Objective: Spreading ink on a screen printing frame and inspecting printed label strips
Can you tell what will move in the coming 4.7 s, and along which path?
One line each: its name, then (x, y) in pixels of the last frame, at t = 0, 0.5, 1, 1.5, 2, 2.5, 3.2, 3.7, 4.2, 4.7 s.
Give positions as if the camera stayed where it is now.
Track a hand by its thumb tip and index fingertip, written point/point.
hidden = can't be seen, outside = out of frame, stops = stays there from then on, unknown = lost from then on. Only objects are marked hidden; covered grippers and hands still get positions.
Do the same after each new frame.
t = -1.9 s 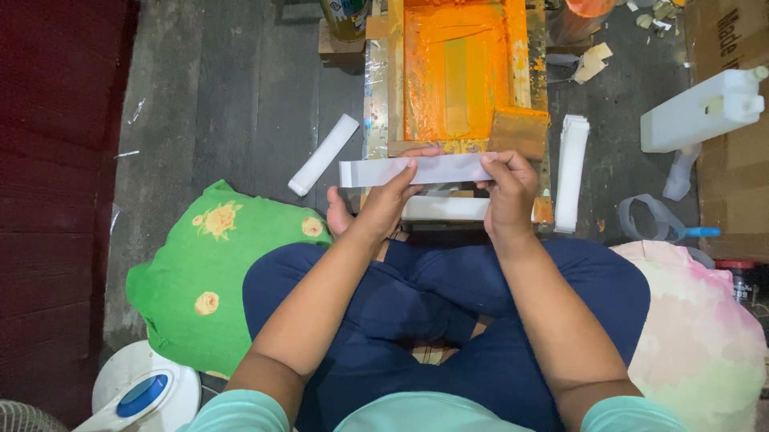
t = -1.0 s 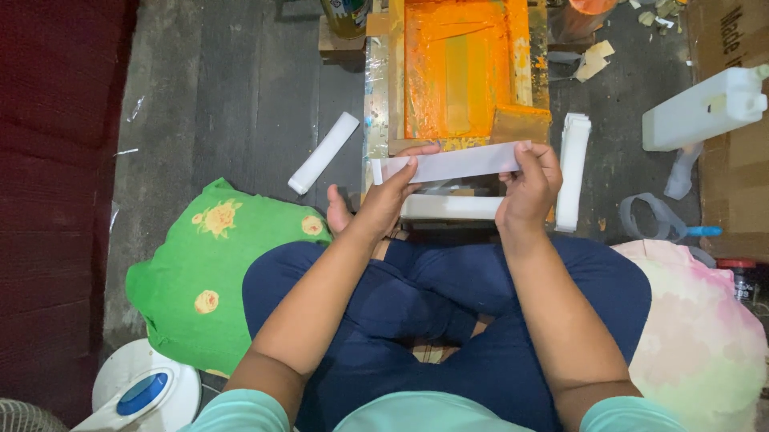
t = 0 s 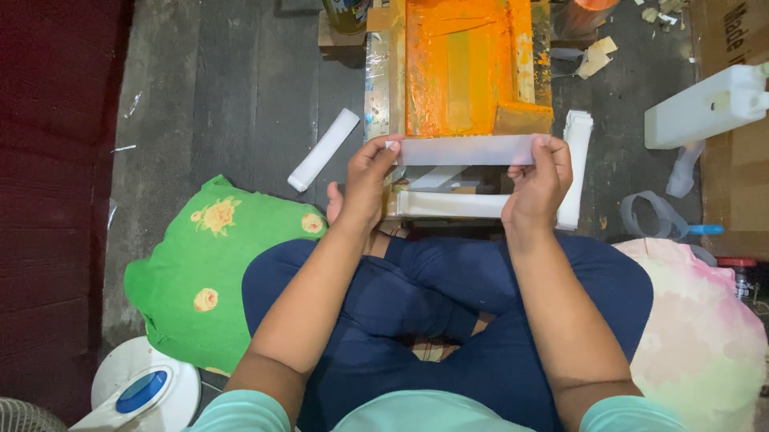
translucent white label strip: (464, 150) (463, 149) (462, 141) (463, 142) (467, 141) (482, 155) (506, 176) stops
left hand: (399, 145)/(403, 136) (396, 143)/(396, 135) (394, 138)/(393, 134) (398, 147)/(386, 132) (399, 148)/(380, 124) (410, 152)/(400, 135) (433, 175)/(427, 152) (439, 184)/(436, 166) (441, 182)/(434, 183) (437, 177)/(430, 180)
right hand: (543, 137)/(537, 138) (533, 146)/(532, 137) (528, 149)/(525, 144) (525, 153)/(529, 126) (520, 151)/(527, 115) (487, 153)/(488, 129) (451, 168)/(450, 151) (445, 176)/(442, 167) (447, 176)/(446, 163) (448, 174)/(446, 161)

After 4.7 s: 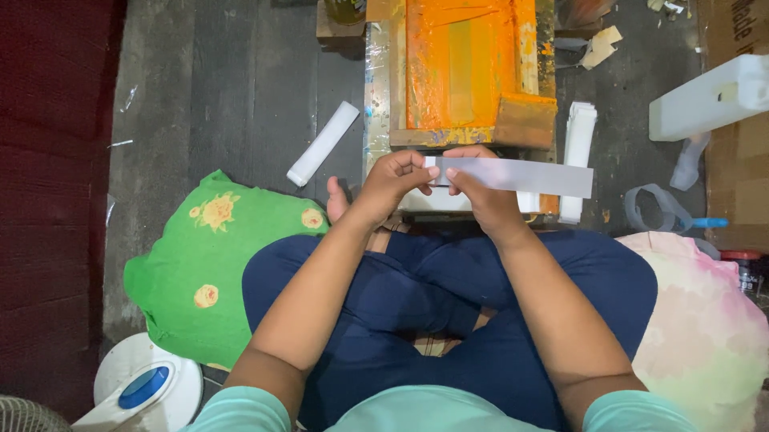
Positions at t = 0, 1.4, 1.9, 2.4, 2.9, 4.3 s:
translucent white label strip: (509, 175) (439, 158) (421, 152) (410, 150) (405, 148) (390, 147)
left hand: (436, 172)/(430, 175) (367, 135)/(373, 145) (352, 135)/(356, 144) (338, 132)/(341, 139) (333, 131)/(337, 137) (402, 146)/(417, 118)
right hand: (448, 170)/(446, 156) (461, 161)/(463, 147) (463, 159)/(463, 145) (467, 158)/(467, 143) (472, 156)/(470, 142) (466, 160)/(461, 149)

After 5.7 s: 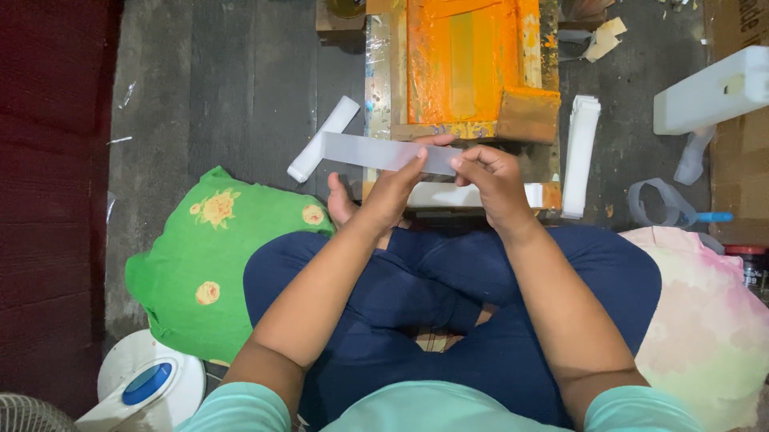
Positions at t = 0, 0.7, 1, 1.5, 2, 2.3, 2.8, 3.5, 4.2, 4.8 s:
translucent white label strip: (394, 155) (408, 150) (422, 147) (450, 140) (464, 140) (465, 140) (465, 145) (468, 158) (480, 144) (493, 125)
left hand: (425, 147)/(449, 136) (413, 138)/(435, 126) (410, 135)/(432, 124) (396, 129)/(420, 117) (399, 129)/(413, 118) (402, 133)/(410, 125) (401, 132)/(408, 126) (413, 136)/(414, 134) (423, 145)/(417, 139) (444, 180)/(443, 164)
right hand: (453, 159)/(454, 169) (482, 143)/(481, 151) (501, 137)/(498, 144) (534, 134)/(532, 139) (548, 131)/(545, 137) (547, 130)/(539, 137) (491, 144)/(497, 146) (448, 168)/(453, 173) (462, 155)/(467, 159) (491, 142)/(497, 130)

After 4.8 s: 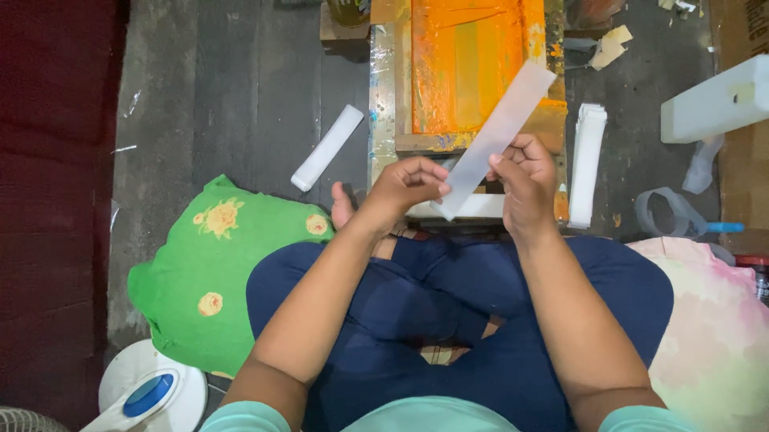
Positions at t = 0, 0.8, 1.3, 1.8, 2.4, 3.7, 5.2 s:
translucent white label strip: (496, 138) (476, 191) (462, 209) (462, 134) stops
wooden printing screen with orange ink: (471, 62) (476, 60) (479, 36) (488, 4) (483, 8) stops
wooden squeegee: (540, 122) (533, 125) (566, 77) (589, 13) (582, 22) (576, 28) (577, 29)
left hand: (447, 192)/(446, 175) (445, 215)/(452, 200) (417, 238)/(427, 223) (442, 174)/(446, 160) (476, 205)/(461, 176) (479, 210)/(472, 169) (479, 203)/(467, 173)
right hand: (494, 154)/(500, 143) (519, 153)/(528, 110) (518, 113)/(543, 74) (538, 65)/(568, 20) (531, 71)/(557, 35) (526, 79)/(552, 41) (525, 81)/(554, 39)

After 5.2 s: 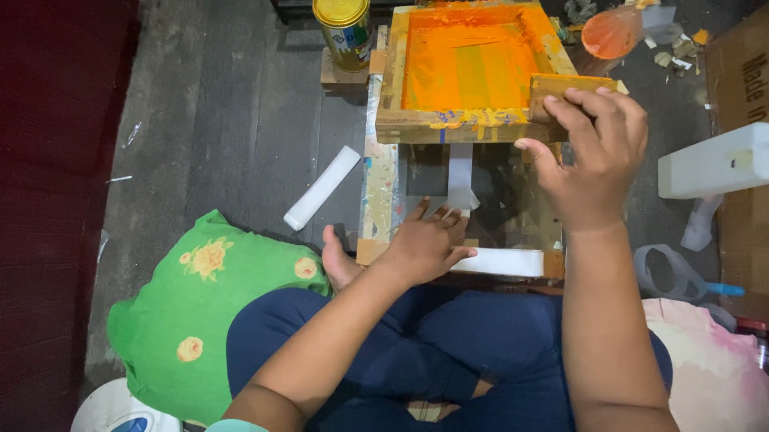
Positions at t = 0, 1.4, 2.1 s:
translucent white label strip: (460, 175) (459, 206) (459, 206)
wooden printing screen with orange ink: (475, 71) (468, 102) (467, 106)
wooden squeegee: (571, 97) (521, 166) (512, 176)
left hand: (472, 250)/(460, 217) (426, 195)/(406, 149) (429, 204)/(406, 155)
right hand: (519, 136)/(549, 101) (493, 198)/(508, 140) (488, 210)/(491, 146)

